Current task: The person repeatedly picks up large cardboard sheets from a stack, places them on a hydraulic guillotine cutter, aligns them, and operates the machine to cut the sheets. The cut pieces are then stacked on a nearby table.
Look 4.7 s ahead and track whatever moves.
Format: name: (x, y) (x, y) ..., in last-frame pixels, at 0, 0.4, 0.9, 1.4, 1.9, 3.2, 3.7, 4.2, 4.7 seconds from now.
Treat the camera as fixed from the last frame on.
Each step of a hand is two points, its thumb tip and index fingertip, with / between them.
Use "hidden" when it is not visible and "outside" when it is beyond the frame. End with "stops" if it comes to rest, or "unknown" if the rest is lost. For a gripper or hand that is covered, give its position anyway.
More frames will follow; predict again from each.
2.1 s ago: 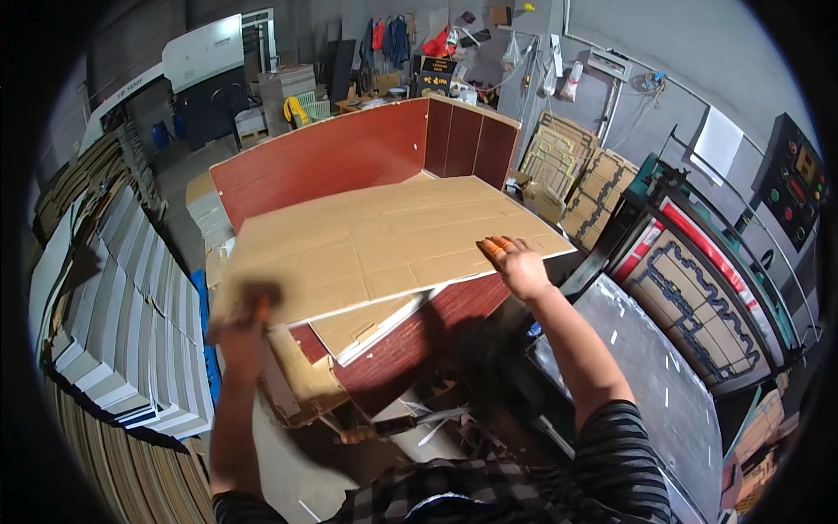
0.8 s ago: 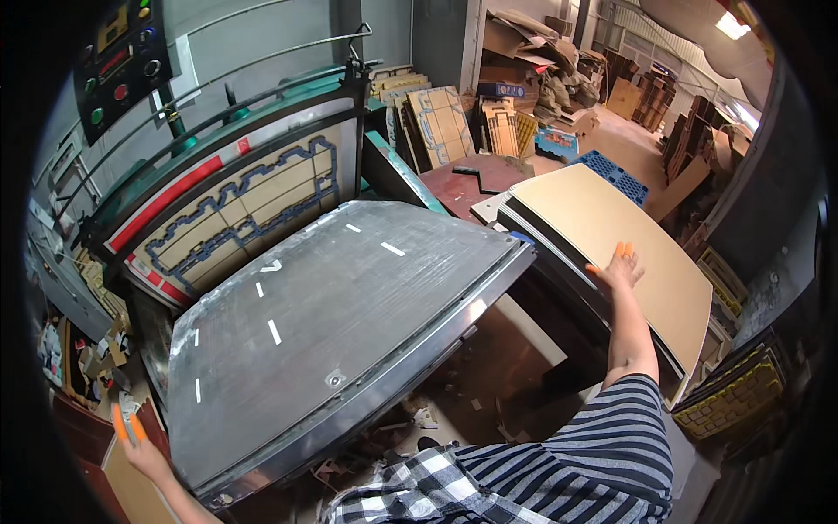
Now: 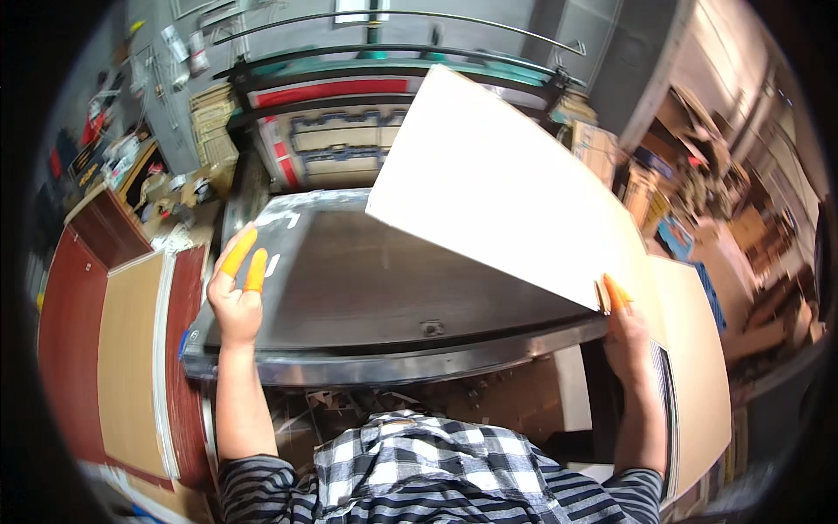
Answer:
brown cardboard sheet: (511, 196) (371, 250) (347, 247) (395, 234) (395, 230) hidden hidden hidden (409, 210)
left hand: (262, 256)/(254, 232) (238, 309)/(230, 294) (289, 313)/(284, 297) (392, 308)/(377, 282) (401, 312)/(381, 285) (348, 102)/(342, 84) (407, 241)/(409, 226) (342, 238)/(339, 219) (320, 246)/(302, 215)
right hand: (615, 316)/(607, 283) (421, 275)/(424, 274) (413, 275)/(403, 270) (379, 275)/(390, 261) (414, 171)/(417, 127) (624, 286)/(641, 240) (648, 368)/(673, 359) (658, 317)/(682, 309) (553, 232)/(567, 200)

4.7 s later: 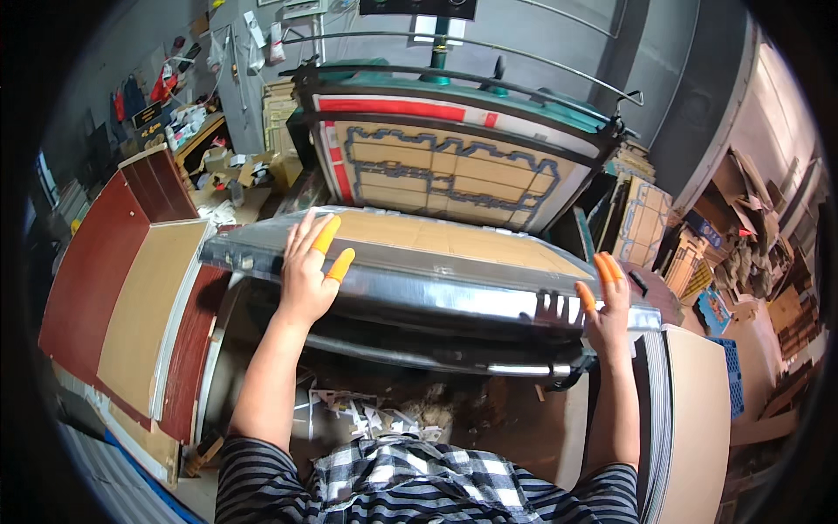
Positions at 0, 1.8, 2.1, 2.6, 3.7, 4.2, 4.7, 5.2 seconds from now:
brown cardboard sheet: (439, 238) (142, 313) (147, 315) (150, 304) stops
brown cardboard sheet: (698, 419) (698, 419) (698, 419) (698, 419) (691, 439) (703, 299) (364, 288) (378, 276)
left hand: (348, 253)/(336, 222) (149, 381)/(149, 381) (151, 385)/(151, 385) (164, 371)/(143, 352) (342, 327)/(345, 309) (324, 314)/(323, 297) (276, 325)/(274, 311) (262, 335)/(259, 322)
right hand: (579, 288)/(599, 258) (219, 385)/(210, 373) (321, 421)/(318, 415) (441, 408)/(439, 390) (654, 442)/(661, 453) (711, 401)/(720, 391) (434, 330)/(438, 329) (448, 325)/(442, 324)

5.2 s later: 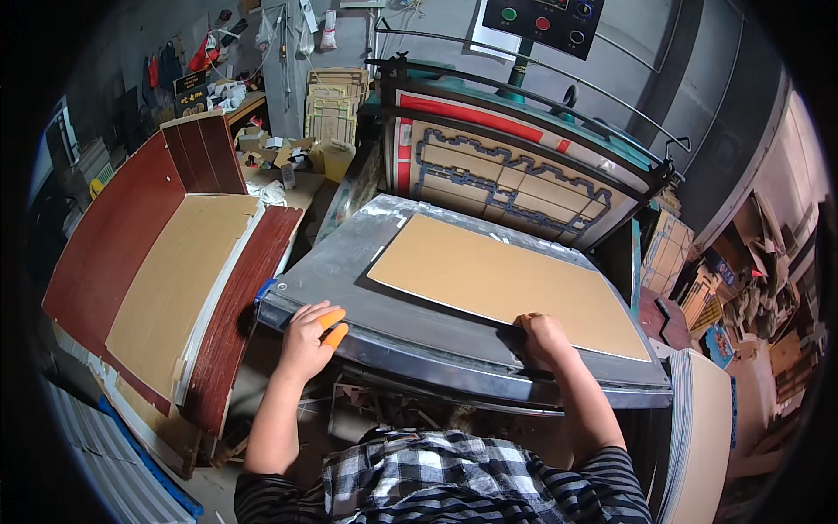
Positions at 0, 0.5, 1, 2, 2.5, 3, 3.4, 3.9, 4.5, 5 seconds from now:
brown cardboard sheet: (504, 282) (500, 264) (530, 264) (521, 245) (516, 244) (554, 226) hidden hidden hidden (506, 293)
left hand: (344, 328)/(341, 314) (409, 309)/(406, 284) (453, 318)/(439, 289) (498, 347)/(488, 317) (494, 353)/(486, 322) (502, 258)/(495, 242) (557, 242)/(563, 227) (542, 270)/(548, 254) (527, 189)/(531, 156) (409, 331)/(385, 300)
right hand: (525, 332)/(518, 330) (499, 318)/(501, 307) (503, 316)/(514, 292) (539, 262)/(545, 238) (580, 76)/(577, 52) (576, 255)/(579, 209) (591, 368)/(599, 347) (572, 377)/(577, 362) (596, 397)/(606, 381) (568, 363)/(584, 339)

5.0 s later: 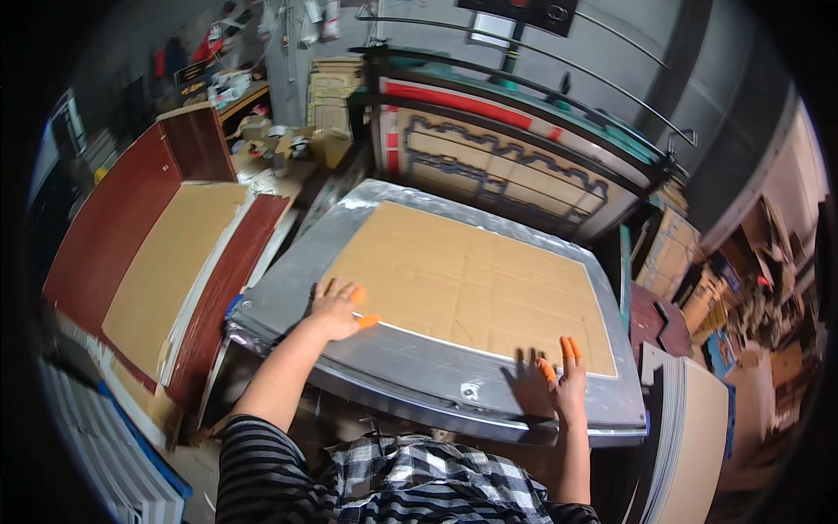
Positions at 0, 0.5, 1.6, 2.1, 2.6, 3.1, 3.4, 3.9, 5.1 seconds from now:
brown cardboard sheet: (478, 286) (421, 327) (147, 291) (165, 275) (166, 277) (162, 280) (154, 279) (164, 272) (172, 267)
brown cardboard sheet: (698, 445) hidden hidden hidden hidden hidden hidden hidden (688, 478)
left hand: (378, 322)/(358, 288) (308, 318)/(318, 304) (161, 364)/(159, 356) (175, 363)/(161, 347) (151, 357)/(138, 360) (145, 364)/(137, 362) (172, 336)/(155, 326) (211, 291)/(218, 279) (335, 221)/(345, 204)
right hand: (545, 364)/(565, 340) (557, 412)/(559, 384) (222, 333)/(213, 322) (281, 397)/(271, 384) (392, 427)/(387, 417) (390, 425)/(395, 423) (395, 435)/(400, 433) (415, 473)/(422, 476) (653, 484)/(677, 491)

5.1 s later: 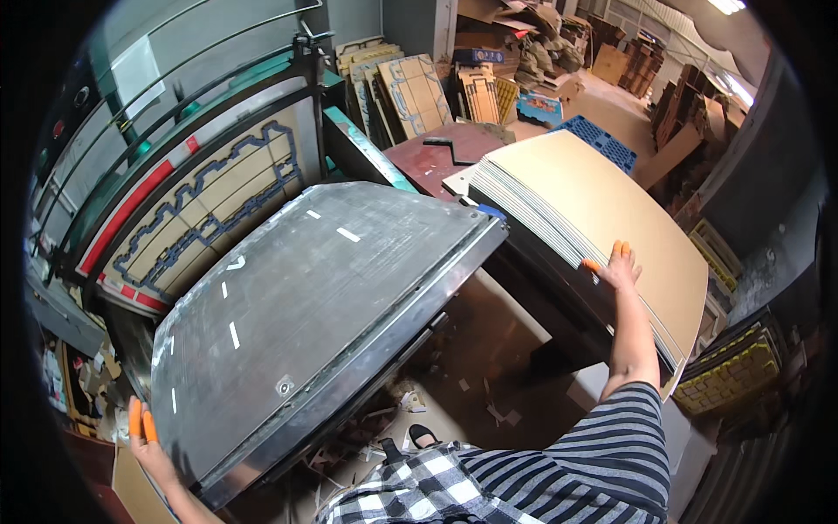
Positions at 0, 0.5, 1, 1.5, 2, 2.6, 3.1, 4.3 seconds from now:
brown cardboard sheet: (615, 223) (633, 183) (257, 261) (221, 343) (231, 315) (245, 303) (239, 307) (220, 321)
left hand: (146, 418)/(136, 400) (173, 395)/(165, 377) (151, 467)/(137, 454) (195, 461)/(183, 450) (229, 396)/(209, 376) (231, 393)/(212, 380) (258, 364)/(240, 347) (271, 367)/(249, 348)
right hand: (589, 263)/(619, 243) (657, 211)/(664, 212) (425, 281)/(392, 270) (297, 329)/(289, 333) (284, 321)/(277, 304) (318, 296)/(322, 267) (313, 293)/(321, 272) (110, 121)/(104, 92)

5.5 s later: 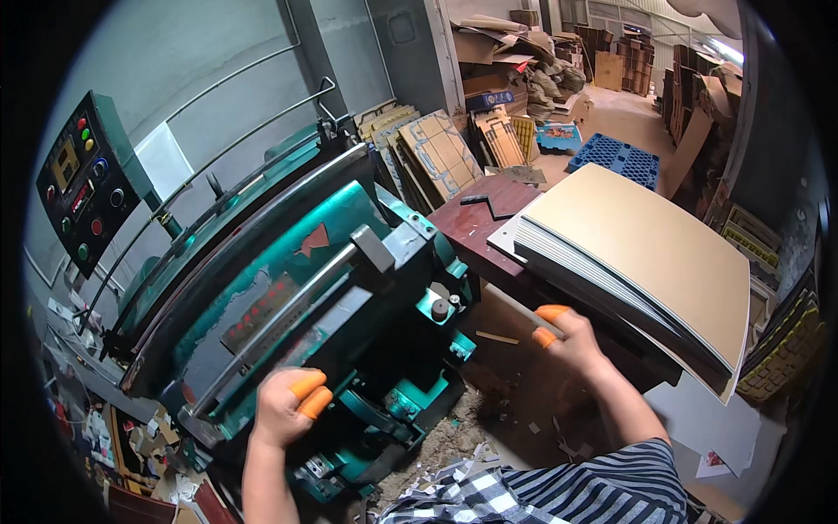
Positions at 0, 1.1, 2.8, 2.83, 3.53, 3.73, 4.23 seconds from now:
brown cardboard sheet: hidden hidden (331, 468) (335, 469) hidden hidden outside
left hand: (322, 391)/(315, 377) (390, 476)/(382, 461) outside outside unknown
right hand: (545, 326)/(547, 305) (594, 282)/(595, 258) (489, 395)/(468, 393) (490, 396)/(471, 396) outside outside outside

